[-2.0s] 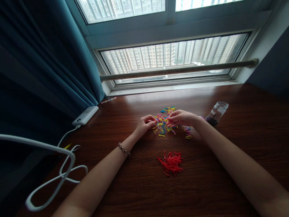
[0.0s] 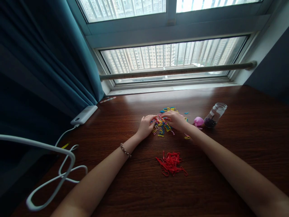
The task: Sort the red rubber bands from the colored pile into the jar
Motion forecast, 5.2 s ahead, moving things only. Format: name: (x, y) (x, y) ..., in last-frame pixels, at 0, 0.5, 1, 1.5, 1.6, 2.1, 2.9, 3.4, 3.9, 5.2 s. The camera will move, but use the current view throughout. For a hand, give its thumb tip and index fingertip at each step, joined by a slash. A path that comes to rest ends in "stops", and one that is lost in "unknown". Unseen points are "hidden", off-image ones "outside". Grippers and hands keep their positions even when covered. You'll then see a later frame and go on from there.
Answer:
red rubber band: hidden hidden hidden hidden (148, 118) (148, 117) (163, 146) stops
left hand: (156, 121)/(159, 118) (154, 119)/(154, 118) (152, 117)/(153, 118) (153, 117)/(152, 116) (152, 117)/(152, 115) (152, 117)/(151, 115) (164, 130)/(166, 133) (161, 125)/(163, 120) (154, 121)/(156, 119) (160, 126)/(159, 121)
right hand: (165, 119)/(161, 119) (166, 120)/(164, 122) (169, 117)/(166, 118) (169, 119)/(162, 119) (170, 119)/(162, 119) (169, 115)/(167, 115) (172, 135)/(170, 134) (163, 123)/(160, 123) (164, 120)/(162, 121) (166, 116)/(165, 116)

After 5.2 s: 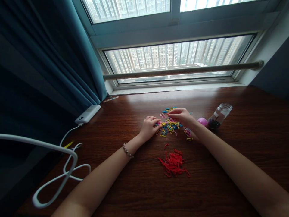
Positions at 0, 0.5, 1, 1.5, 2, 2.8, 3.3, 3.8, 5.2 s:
red rubber band: hidden hidden hidden hidden hidden hidden hidden (155, 117) (173, 146)
left hand: (163, 126)/(162, 121) (157, 120)/(158, 121) (154, 119)/(155, 118) (161, 124)/(160, 123) (157, 119)/(156, 120) (156, 120)/(156, 117) (158, 124)/(159, 125) (155, 117)/(155, 117) (164, 125)/(166, 118)
right hand: (169, 116)/(168, 116) (169, 125)/(168, 127) (165, 125)/(159, 126) (168, 117)/(167, 117) (169, 116)/(169, 115) (168, 115)/(167, 115) (169, 117)/(168, 118) (179, 109)/(177, 110) (173, 113)/(170, 113)

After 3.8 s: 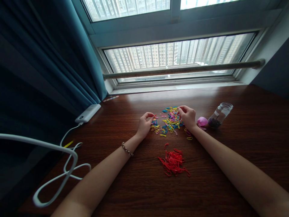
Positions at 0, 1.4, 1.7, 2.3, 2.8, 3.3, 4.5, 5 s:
red rubber band: (155, 116) (173, 145) stops
left hand: (154, 116)/(154, 116) (164, 125)/(166, 117) (163, 124)/(164, 118) (163, 116)/(166, 114) (165, 120)/(169, 113) (164, 119)/(166, 115) (156, 117)/(158, 113) (163, 119)/(168, 115)
right hand: (179, 108)/(177, 109) (173, 113)/(170, 112) (170, 115)/(169, 115) (175, 117)/(173, 115) (182, 118)/(182, 117) (177, 127)/(170, 122) (182, 119)/(180, 118) (182, 118)/(180, 119)

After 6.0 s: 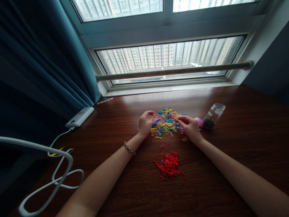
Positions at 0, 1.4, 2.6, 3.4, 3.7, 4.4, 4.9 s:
red rubber band: (176, 119) (175, 148) (175, 148) (175, 148) (175, 148) hidden hidden
red rubber band: hidden hidden (164, 122) (163, 122) (160, 119) (163, 117) (172, 155)
left hand: (154, 115)/(155, 114) (168, 126)/(170, 120) (163, 123)/(167, 120) (161, 121)/(161, 121) (160, 119)/(160, 119) (161, 117)/(161, 115) (170, 157)/(173, 154)
right hand: (176, 120)/(176, 120) (175, 123)/(169, 119) (178, 119)/(178, 118) (168, 143)/(171, 150) (174, 127)/(173, 136) (163, 142)/(164, 149) (186, 115)/(180, 117)

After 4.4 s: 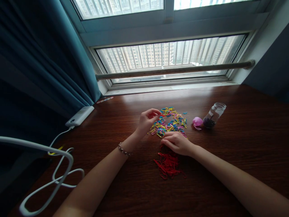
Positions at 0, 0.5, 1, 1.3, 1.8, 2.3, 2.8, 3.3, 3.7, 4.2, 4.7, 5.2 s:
red rubber band: (163, 116) (172, 154) hidden hidden hidden hidden hidden hidden hidden hidden hidden hidden
left hand: (161, 116)/(161, 114) (170, 156)/(173, 154) (162, 127)/(164, 127) (153, 116)/(156, 114) (160, 122)/(162, 117) (158, 120)/(163, 116) (161, 123)/(164, 121) (163, 125)/(170, 120) (163, 124)/(164, 124) (160, 123)/(160, 123) (158, 119)/(160, 117) (162, 123)/(163, 123)
right hand: (163, 142)/(164, 148) (187, 114)/(180, 117) (179, 119)/(175, 117) (172, 126)/(169, 126) (168, 117)/(167, 111) (169, 133)/(164, 129) (177, 125)/(175, 127) (180, 122)/(176, 124) (180, 122)/(177, 125) (181, 122)/(177, 124) (181, 122)/(177, 125) (187, 117)/(182, 117)

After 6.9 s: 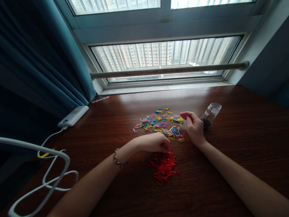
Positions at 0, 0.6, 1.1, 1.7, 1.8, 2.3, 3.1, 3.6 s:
left hand: (167, 153)/(169, 155) (146, 133)/(143, 122) (153, 123)/(154, 120) (149, 117)/(148, 120) (149, 119)/(149, 116) (146, 117)/(146, 113) (147, 120)/(147, 119) (145, 115)/(145, 116)
right hand: (187, 116)/(183, 115) (174, 125)/(169, 119) (171, 128)/(167, 129) (174, 124)/(172, 117) (169, 128)/(170, 118) (150, 129)/(145, 123) (166, 107)/(165, 109) (170, 102)/(175, 101)

